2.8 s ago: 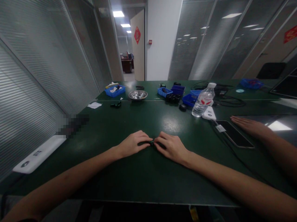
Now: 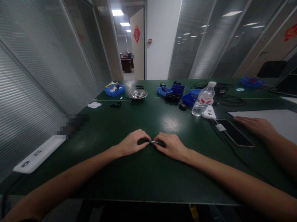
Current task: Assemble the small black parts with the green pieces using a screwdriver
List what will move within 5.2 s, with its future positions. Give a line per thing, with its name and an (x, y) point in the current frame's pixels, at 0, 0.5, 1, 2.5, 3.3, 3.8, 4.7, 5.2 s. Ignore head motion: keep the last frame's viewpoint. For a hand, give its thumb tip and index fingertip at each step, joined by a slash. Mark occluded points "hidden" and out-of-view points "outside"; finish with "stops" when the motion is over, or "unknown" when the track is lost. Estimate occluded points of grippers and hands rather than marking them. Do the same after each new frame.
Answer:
small screwdriver: (157, 142) (157, 141) (157, 146) (158, 135) stops
small black part with green insert: (151, 142) (151, 141) (146, 135) (147, 135) (107, 114) (98, 113) stops
left hand: (148, 144)/(151, 141) (148, 144)/(152, 141) (145, 138)/(148, 134) (151, 150)/(151, 147) (108, 115)/(108, 115) (99, 113)/(98, 113) stops
right hand: (156, 145)/(155, 142) (156, 143)/(155, 142) (156, 149)/(153, 144) (163, 137)/(155, 134) stops

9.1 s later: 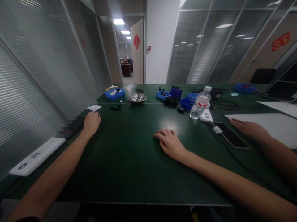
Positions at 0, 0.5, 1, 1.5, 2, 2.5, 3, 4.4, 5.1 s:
small black part with green insert: hidden (98, 117) (128, 118) (152, 151) (152, 151) (152, 151) (152, 145) stops
left hand: (100, 117)/(99, 117) (100, 117)/(97, 116) (127, 120)/(127, 118) (153, 156)/(153, 151) (149, 162)/(155, 140) (149, 159)/(155, 143) (148, 149)/(151, 143) stops
right hand: (161, 140)/(154, 137) (161, 140)/(154, 137) (162, 140)/(155, 136) (162, 140)/(156, 136) (162, 140)/(156, 136) (162, 140)/(156, 136) (158, 143)/(155, 143) (157, 149)/(155, 144) (156, 149)/(154, 144)

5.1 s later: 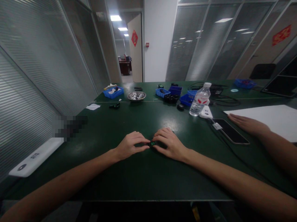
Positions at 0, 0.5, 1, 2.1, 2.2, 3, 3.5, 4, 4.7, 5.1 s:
small screwdriver: hidden hidden hidden hidden hidden hidden hidden (159, 135) (156, 142) (156, 143)
right hand: (155, 147)/(153, 143) (156, 147)/(154, 142) (155, 148)/(154, 142) (155, 149)/(154, 142) (155, 150)/(154, 143) (155, 149)/(154, 144) (155, 148)/(153, 143) (162, 138)/(159, 135) (158, 145)/(156, 145) (158, 146)/(156, 145)

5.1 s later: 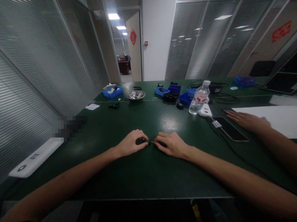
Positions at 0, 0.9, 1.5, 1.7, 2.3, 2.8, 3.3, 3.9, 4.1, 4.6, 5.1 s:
left hand: (148, 144)/(148, 142) (149, 146)/(150, 144) (149, 147)/(152, 144) (149, 147)/(152, 144) (148, 147)/(154, 145) (148, 147)/(154, 145) (149, 148)/(150, 144) (149, 149)/(152, 146) (148, 149)/(152, 147) (148, 150)/(153, 148) (147, 149)/(150, 145)
right hand: (157, 145)/(156, 143) (155, 145)/(157, 146) (154, 146)/(156, 146) (155, 145)/(156, 146) (155, 146)/(157, 147) (155, 146)/(155, 145) (156, 147)/(149, 142) (156, 147)/(155, 146) (154, 147)/(153, 145) (149, 144)/(151, 141) (151, 145)/(153, 144)

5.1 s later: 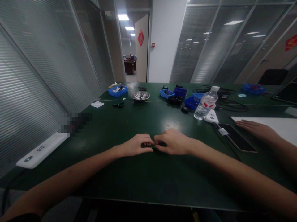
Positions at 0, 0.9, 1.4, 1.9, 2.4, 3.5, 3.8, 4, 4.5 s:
small screwdriver: (156, 145) (159, 147) (161, 144) (163, 139) stops
small black part with green insert: (152, 147) (155, 148) (155, 146) (154, 143) (153, 143) (153, 143) (154, 144) (150, 144) (147, 143)
left hand: (152, 152)/(156, 148) (153, 150)/(155, 146) (154, 147)/(155, 144) (153, 143)/(155, 138) (152, 139)/(152, 139) (144, 135)/(148, 133) (150, 146)/(154, 142) (147, 147)/(149, 144) (148, 140)/(152, 140)
right hand: (157, 148)/(159, 147) (160, 149)/(160, 149) (162, 146)/(161, 145) (161, 142)/(162, 138) (161, 142)/(158, 135) stops

